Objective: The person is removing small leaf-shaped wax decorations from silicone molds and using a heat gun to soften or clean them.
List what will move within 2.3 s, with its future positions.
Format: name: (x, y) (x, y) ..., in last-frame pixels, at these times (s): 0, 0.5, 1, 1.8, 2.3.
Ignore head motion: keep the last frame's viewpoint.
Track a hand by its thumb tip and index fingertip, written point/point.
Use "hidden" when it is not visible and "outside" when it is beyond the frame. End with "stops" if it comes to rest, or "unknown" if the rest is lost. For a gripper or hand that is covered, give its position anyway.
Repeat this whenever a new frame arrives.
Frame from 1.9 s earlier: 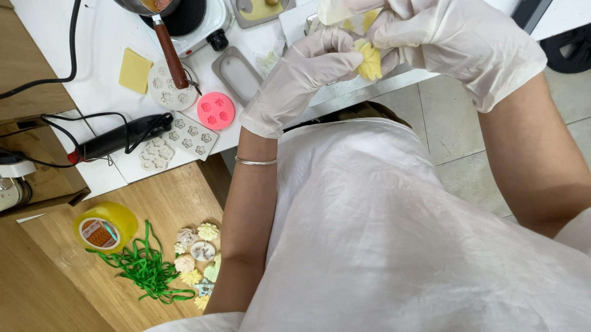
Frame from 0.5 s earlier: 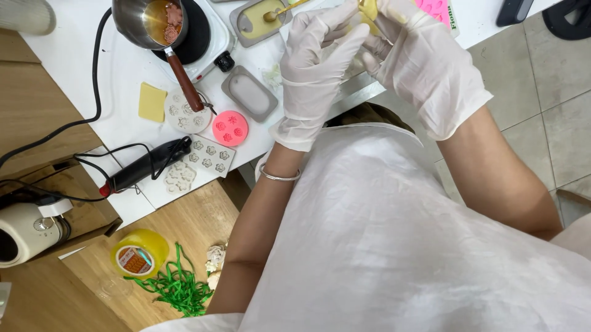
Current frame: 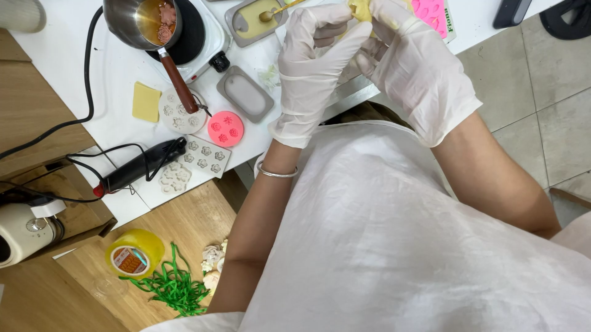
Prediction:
yellow wax leaf: (361, 9) (351, 11) (348, 13) (356, 11) (360, 43)
left hand: (362, 34)/(344, 15) (354, 33)/(335, 20) (354, 35)/(339, 27) (311, 30)/(331, 26) (336, 29)/(352, 25)
right hand: (383, 6)/(369, 7) (375, 8)/(364, 7) (370, 7)/(360, 5) (377, 6)/(369, 3) outside/(359, 7)

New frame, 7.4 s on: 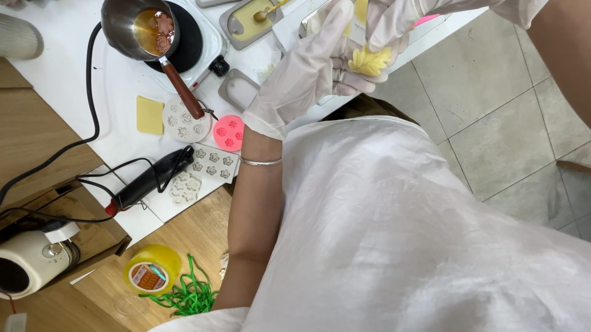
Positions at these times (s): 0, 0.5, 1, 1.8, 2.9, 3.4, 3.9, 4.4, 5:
yellow wax leaf: (369, 61) (371, 36) outside outside outside outside outside outside outside
left hand: (336, 10)/(374, 52) (351, 22)/outside outside outside outside outside outside outside outside

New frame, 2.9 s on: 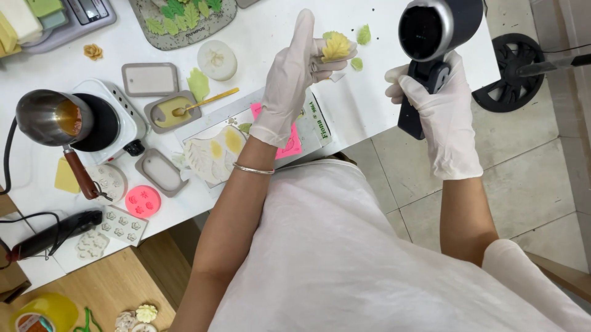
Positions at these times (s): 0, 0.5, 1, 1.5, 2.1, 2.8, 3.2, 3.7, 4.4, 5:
yellow wax leaf: (336, 47) (333, 58) (313, 74) (308, 73) (307, 75) (322, 71) (374, 60) (417, 45) (433, 36) (424, 33)
dark handheld heat gun: (436, 46) (399, 45) (387, 54) (369, 60) (376, 59) (388, 57) (443, 45) (477, 32) (490, 23) (486, 20)
left hand: (301, 21)/(343, 45) (319, 59)/(316, 21) (297, 72)/(299, 38) (264, 50)/(320, 63) (261, 55)/(314, 66) (286, 53)/(320, 60) (346, 47)/(362, 27) (399, 16)/(406, 41) (418, 8)/(418, 35) (420, 7)/(421, 29)
right hand: (404, 77)/(418, 57) (399, 72)/(411, 58) (387, 81)/(395, 68) (378, 85)/(381, 66) (378, 85)/(384, 66) (392, 81)/(398, 65) (437, 80)/(452, 61) (469, 66)/(487, 45) (484, 56)/(502, 33) (483, 55)/(497, 29)

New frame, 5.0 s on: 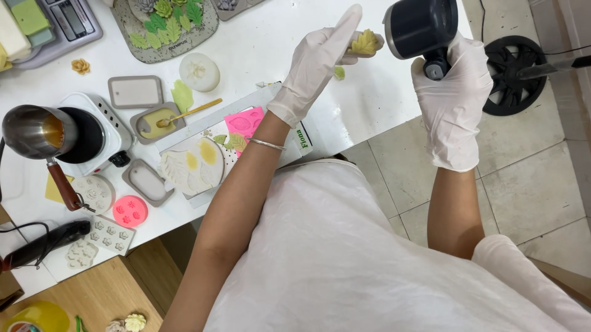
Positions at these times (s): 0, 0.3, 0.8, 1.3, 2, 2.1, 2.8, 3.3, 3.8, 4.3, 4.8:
yellow wax leaf: (364, 43) (367, 39) (361, 28) (364, 35) (365, 41) (364, 42) (360, 45) (361, 48) (357, 44) (360, 50) (352, 37)
dark handheld heat gun: (423, 30) (427, 29) (423, 29) (424, 31) (419, 32) (419, 32) (411, 37) stops
left hand: (353, 20)/(365, 40) (361, 25)/(370, 42) (365, 36)/(372, 41) (365, 45)/(368, 35) (371, 52)/(370, 45) (372, 51)/(369, 47) (367, 55)/(363, 51) (365, 57)/(361, 53) (363, 50)/(361, 52) (355, 39)/(357, 40) (325, 12)/(350, 39)
right hand: (425, 63)/(432, 38) (424, 63)/(433, 41) (424, 67)/(429, 39) (425, 66)/(433, 41) (422, 66)/(428, 38) (422, 65)/(426, 38) (415, 67)/(423, 40) (413, 67)/(418, 43) (413, 68)/(418, 45) (413, 68)/(419, 43) (405, 67)/(416, 42)

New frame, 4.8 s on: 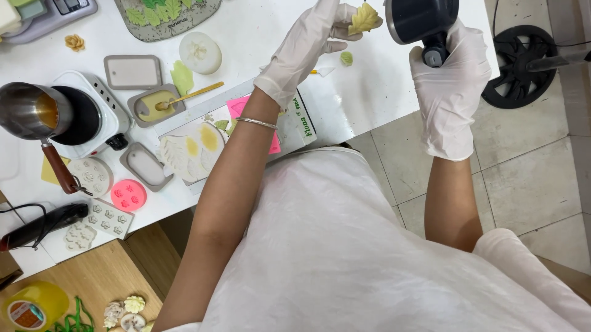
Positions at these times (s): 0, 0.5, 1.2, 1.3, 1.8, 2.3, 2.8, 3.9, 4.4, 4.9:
yellow wax leaf: (364, 18) (346, 7) (326, 20) (325, 20) (323, 25) (322, 31) (312, 29) (305, 38) (298, 35) (299, 35)
dark handheld heat gun: (423, 18) (409, 13) (380, 14) (380, 14) (373, 15) (371, 18) (351, 26) (338, 31) stops
left hand: outside/(361, 22) (340, 4)/(346, 7) (321, 10)/(330, 23) (317, 10)/(328, 23) (316, 14)/(326, 30) (317, 19)/(324, 34) (301, 3)/(307, 29) (303, 13)/(301, 39) (296, 20)/(291, 36) (289, 24)/(283, 42)
right hand: (418, 54)/(432, 26) (407, 39)/(422, 7) (382, 45)/(390, 10) (381, 45)/(390, 10) (377, 45)/(384, 10) (376, 47)/(383, 12) (355, 55)/(358, 29) (340, 58)/(348, 41) (341, 57)/(347, 41) (341, 55)/(347, 31)

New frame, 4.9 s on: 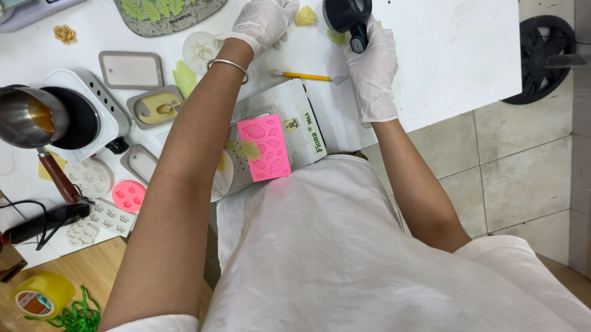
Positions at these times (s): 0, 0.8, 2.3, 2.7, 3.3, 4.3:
yellow wax leaf: (306, 17) (306, 18) outside (332, 3) (331, 8) (327, 9)
dark handheld heat gun: (348, 14) (345, 11) (388, 11) (383, 12) (376, 12) (366, 13)
left hand: (295, 4)/(287, 23) (306, 7)/(298, 22) (318, 3)/(307, 14) unknown
right hand: (351, 44)/(360, 16) (350, 39)/(359, 8) (375, 39)/(395, 10) (372, 34)/(391, 8) (369, 40)/(388, 8) (366, 41)/(377, 10)

